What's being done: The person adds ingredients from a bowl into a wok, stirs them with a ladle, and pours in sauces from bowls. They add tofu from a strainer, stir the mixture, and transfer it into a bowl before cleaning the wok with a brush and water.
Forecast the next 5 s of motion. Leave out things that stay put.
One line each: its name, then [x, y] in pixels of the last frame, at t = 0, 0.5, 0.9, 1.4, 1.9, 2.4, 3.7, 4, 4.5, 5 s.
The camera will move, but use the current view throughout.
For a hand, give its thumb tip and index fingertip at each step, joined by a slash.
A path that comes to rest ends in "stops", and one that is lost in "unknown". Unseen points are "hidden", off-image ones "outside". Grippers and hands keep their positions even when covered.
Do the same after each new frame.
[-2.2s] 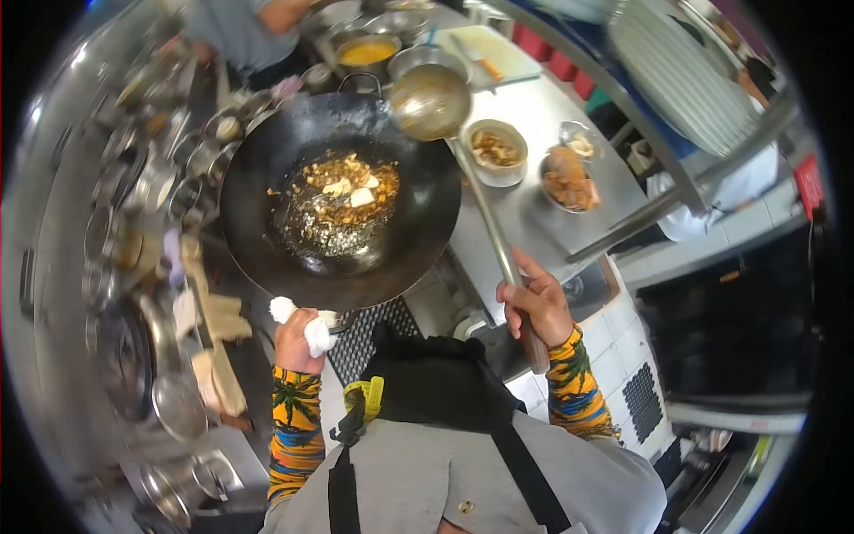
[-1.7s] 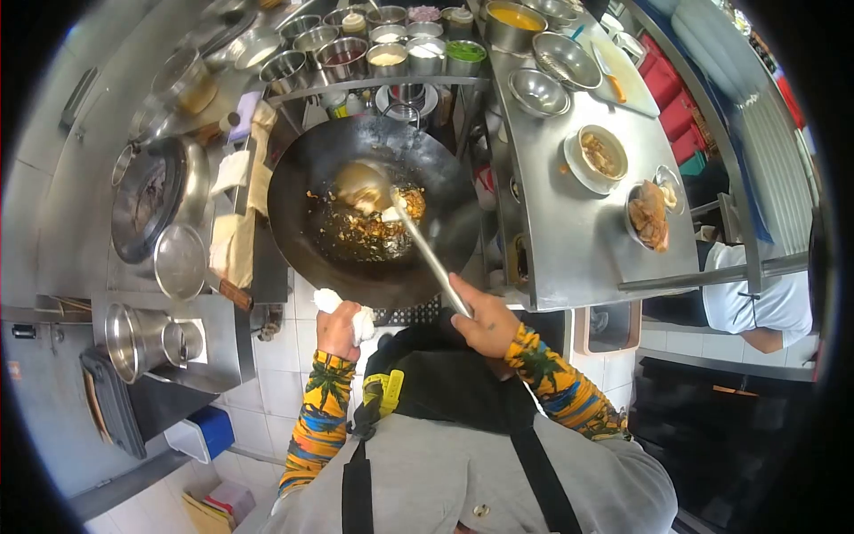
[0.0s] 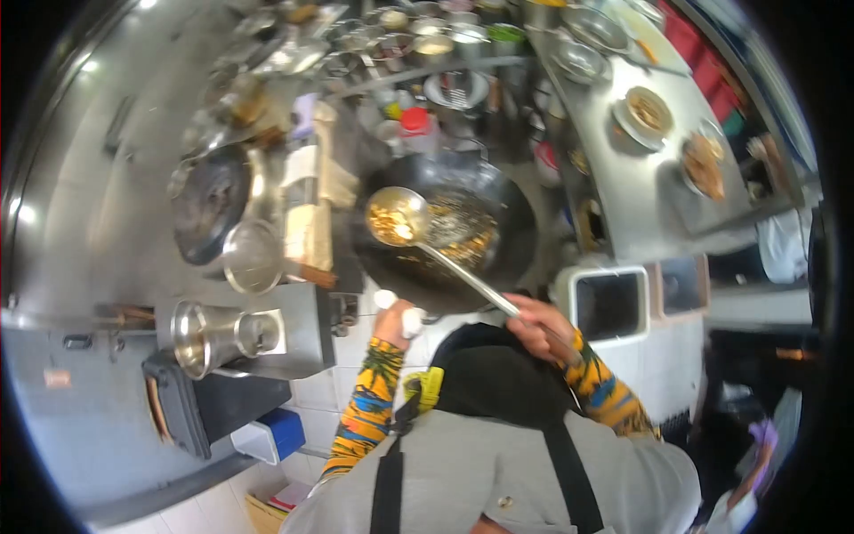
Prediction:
black wok: [444, 232] [436, 210] [460, 239] [442, 225] [441, 232] [450, 238] [202, 198] [195, 203] [207, 200] [204, 197]
long steel ladle: [451, 267] [486, 262] [481, 270] [484, 239] [527, 257] [462, 277] [655, 135] [647, 124] [396, 24] [182, 115]
small crumpled white cloth: [400, 312] [416, 281] [412, 312] [420, 300] [407, 306] [410, 299] [200, 219] [202, 237] [231, 199] [220, 194]
left hand: [408, 301]/[409, 300] [424, 280]/[418, 277] [418, 301]/[419, 301] [428, 298]/[426, 293] [416, 299]/[419, 302] [417, 292]/[417, 294] [214, 217]/[211, 209] [206, 216]/[214, 214] [219, 200]/[221, 198] [211, 191]/[218, 189]
right hand: [525, 311]/[504, 295] [521, 300]/[513, 278] [534, 305]/[514, 292] [513, 286]/[505, 265] [556, 301]/[545, 279] [524, 320]/[499, 302] [629, 191]/[651, 172] [614, 175]/[639, 164] [424, 58]/[435, 47] [208, 106]/[203, 102]

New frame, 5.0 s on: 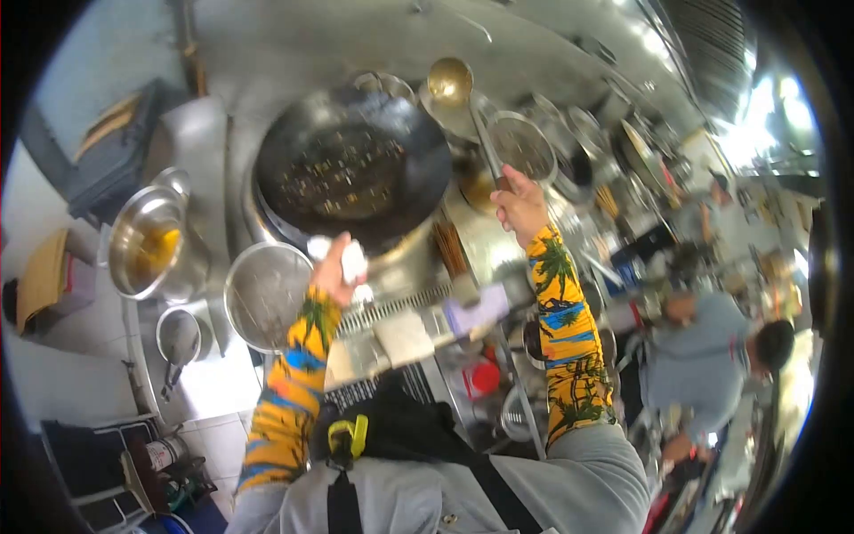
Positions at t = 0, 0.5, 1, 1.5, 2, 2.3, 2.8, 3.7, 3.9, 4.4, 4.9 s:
long steel ladle: [480, 133] [400, 90] [451, 78] [474, 129] [497, 131] [489, 189] [475, 175] [512, 120] [522, 138] [456, 234] [449, 224]
small crumpled white cloth: [342, 260] [304, 405] [327, 348] [327, 355] stops
bamboo wok brush: [455, 260] [455, 260] [455, 260] [455, 260] [455, 260] [455, 260] [455, 260] [463, 261] [426, 267] [370, 195] [362, 185]
left hand: [346, 236]/[352, 245] [324, 405]/[292, 388] [350, 367]/[318, 338] [383, 267]/[374, 248] [389, 253]/[386, 256] [393, 252]/[391, 254] [404, 250]/[402, 246] [444, 294]/[445, 276] [398, 313]/[401, 288] [368, 209]/[371, 189] [370, 193]/[365, 180]
right hand: [495, 195]/[502, 170] [422, 108]/[425, 107] [462, 104]/[460, 96] [482, 129]/[482, 131] [539, 147]/[526, 141] [554, 228]/[538, 222] [531, 255]/[529, 220] [538, 123]/[526, 120] [560, 157]/[546, 157] [507, 262]/[500, 256] [495, 250]/[474, 239]

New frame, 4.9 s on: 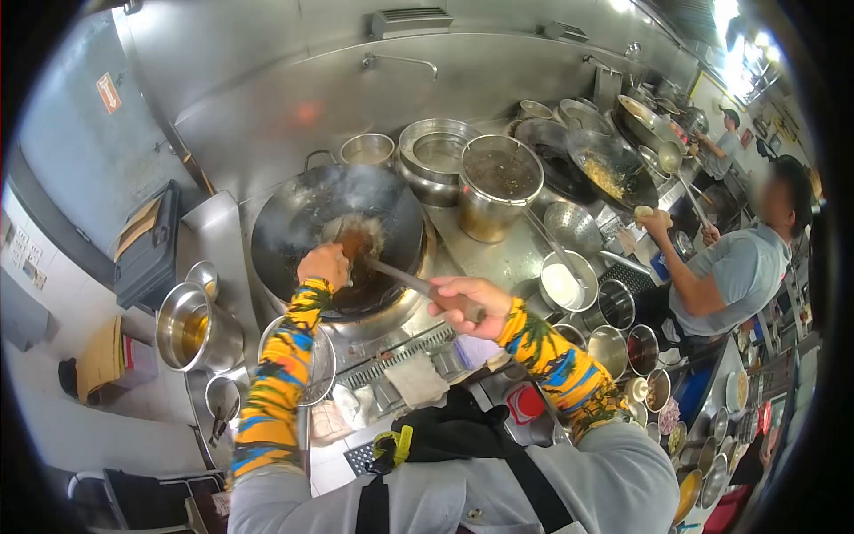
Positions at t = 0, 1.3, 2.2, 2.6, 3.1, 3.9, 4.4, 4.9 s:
long steel ladle: [400, 276] [434, 274] [197, 325] [178, 350] stops
small crumpled white cloth: [347, 405] [347, 405] [347, 405] [347, 405] [347, 405] [352, 397] [340, 379] [354, 318]
bamboo wok brush: [347, 251] [319, 247] [331, 286] [328, 287] [422, 247] [311, 250] [295, 270] [316, 239]
left hand: [344, 261]/[339, 250] [307, 245]/[307, 237] [333, 315]/[316, 292] [334, 315]/[313, 293] [401, 349]/[384, 312] [368, 408]/[341, 387] [329, 364]/[348, 360] [356, 308]/[359, 316]
right hand: [442, 293]/[429, 284] [545, 263]/[553, 261] [223, 377]/[218, 335] [221, 374]/[210, 351] [434, 236]/[428, 230] [344, 252]/[335, 241] [312, 268]/[315, 264] [328, 251]/[323, 238]

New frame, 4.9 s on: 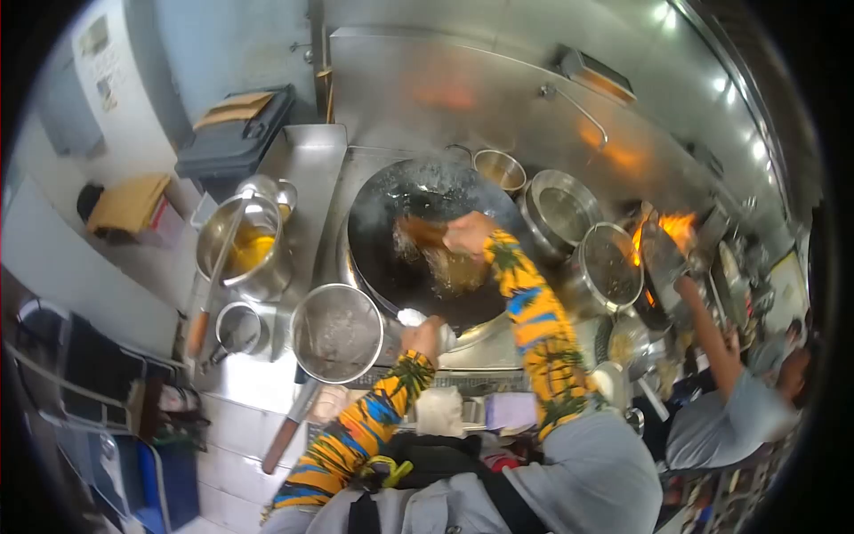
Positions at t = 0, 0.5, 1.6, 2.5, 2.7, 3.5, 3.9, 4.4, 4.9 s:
black wok: [438, 246] [429, 240] [427, 240] [430, 242] [431, 243] [440, 255] [466, 248] [448, 250] [448, 244]
small crumpled white cloth: [424, 327] [382, 309] [386, 311] [378, 309] [370, 311] [365, 306] [413, 286] [364, 303] [416, 328]
bamboo wok brush: [430, 234] [422, 227] [494, 208] [464, 199] [501, 189] [548, 329] [535, 274] [566, 241] [435, 215]
left hand: [435, 321]/[429, 327] [396, 305]/[395, 316] [397, 311]/[385, 310] [389, 308]/[378, 307] [381, 309]/[373, 306] [377, 306]/[366, 285] [423, 303]/[398, 269] [384, 317]/[367, 286] [424, 322]/[419, 324]
right hand: [445, 258]/[443, 241] [428, 265]/[435, 247] [507, 241]/[503, 227] [471, 213]/[477, 198] [515, 231]/[528, 206] [566, 372]/[577, 359] [554, 312]/[563, 303] [593, 279]/[592, 273] [462, 235]/[466, 222]

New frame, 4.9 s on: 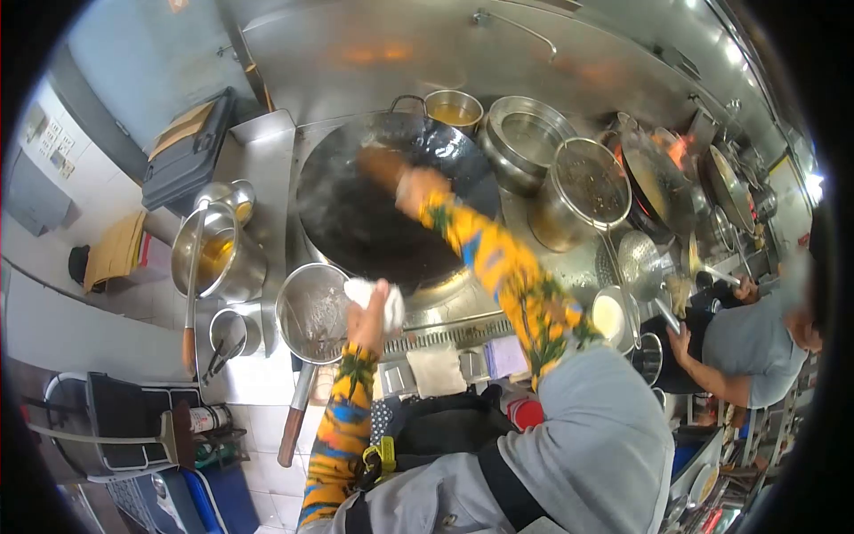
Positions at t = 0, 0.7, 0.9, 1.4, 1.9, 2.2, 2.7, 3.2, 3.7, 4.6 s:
small crumpled white cloth: [376, 300] [356, 382] hidden hidden hidden hidden hidden [368, 391] stops
bamboo wok brush: [390, 171] [465, 127] [376, 251] [450, 204] [501, 291] [509, 308] [510, 319] stops
fine mesh strainer with metal handle: [592, 182] [592, 182] [592, 182] [592, 182] [592, 182] [603, 188] [543, 136] [396, 157] [375, 176] [428, 180]
folded off-white towel: [436, 370] [436, 370] [436, 370] [436, 370] [436, 370] [436, 370] [436, 370] [437, 371] [447, 377] [622, 228]
left hand: [382, 292]/[380, 294] [380, 391]/[358, 363] [375, 368]/[357, 341] [412, 331]/[412, 294] [553, 367]/[559, 330] [650, 323]/[644, 321] [560, 300]/[574, 284] [316, 383]/[326, 346] [302, 377]/[310, 350] [391, 361]/[391, 329]
right hand: [411, 187]/[415, 171] [451, 179]/[456, 174] [441, 232]/[432, 215] [464, 239]/[466, 213] [516, 347]/[527, 329] [518, 389]/[522, 371] [490, 397]/[485, 389] [446, 382]/[452, 387] [456, 388]/[462, 392] [630, 221]/[634, 217]

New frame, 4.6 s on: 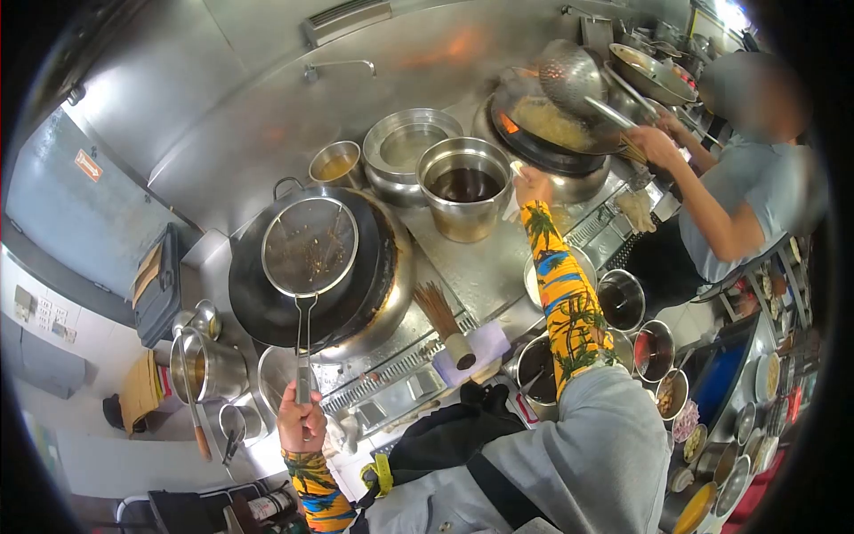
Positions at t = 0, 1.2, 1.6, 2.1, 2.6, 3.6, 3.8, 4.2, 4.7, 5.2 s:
fine mesh strainer with metal handle: [310, 247] [313, 265] [299, 283] [281, 301] [277, 307] [274, 317] [272, 318] [271, 316] [289, 289] [350, 216]
steel pot for dark oil: [466, 190] [448, 192] [416, 203] [354, 219] [346, 222] [325, 244] [325, 244] [328, 246] [421, 214] [457, 197]
folded off-white towel: [515, 187] [489, 186] [436, 149] [335, 169] [321, 175] [275, 212] [274, 213] [276, 216] [462, 174] [503, 203]
left hand: [305, 405]/[297, 381] [309, 402]/[309, 377] [290, 416]/[296, 393] [279, 432]/[286, 407] [278, 431]/[284, 408] [280, 430]/[287, 408] [280, 432]/[286, 408] [285, 437]/[291, 408] [305, 427]/[307, 402] [335, 377]/[342, 348]
right hand: [517, 177]/[523, 169] [477, 170]/[485, 171] [425, 159]/[438, 144] [331, 180]/[342, 163] [316, 188]/[326, 168] [276, 230]/[280, 211] [276, 231]/[279, 213] [281, 234]/[285, 215] [450, 179]/[466, 169] [498, 184]/[504, 196]

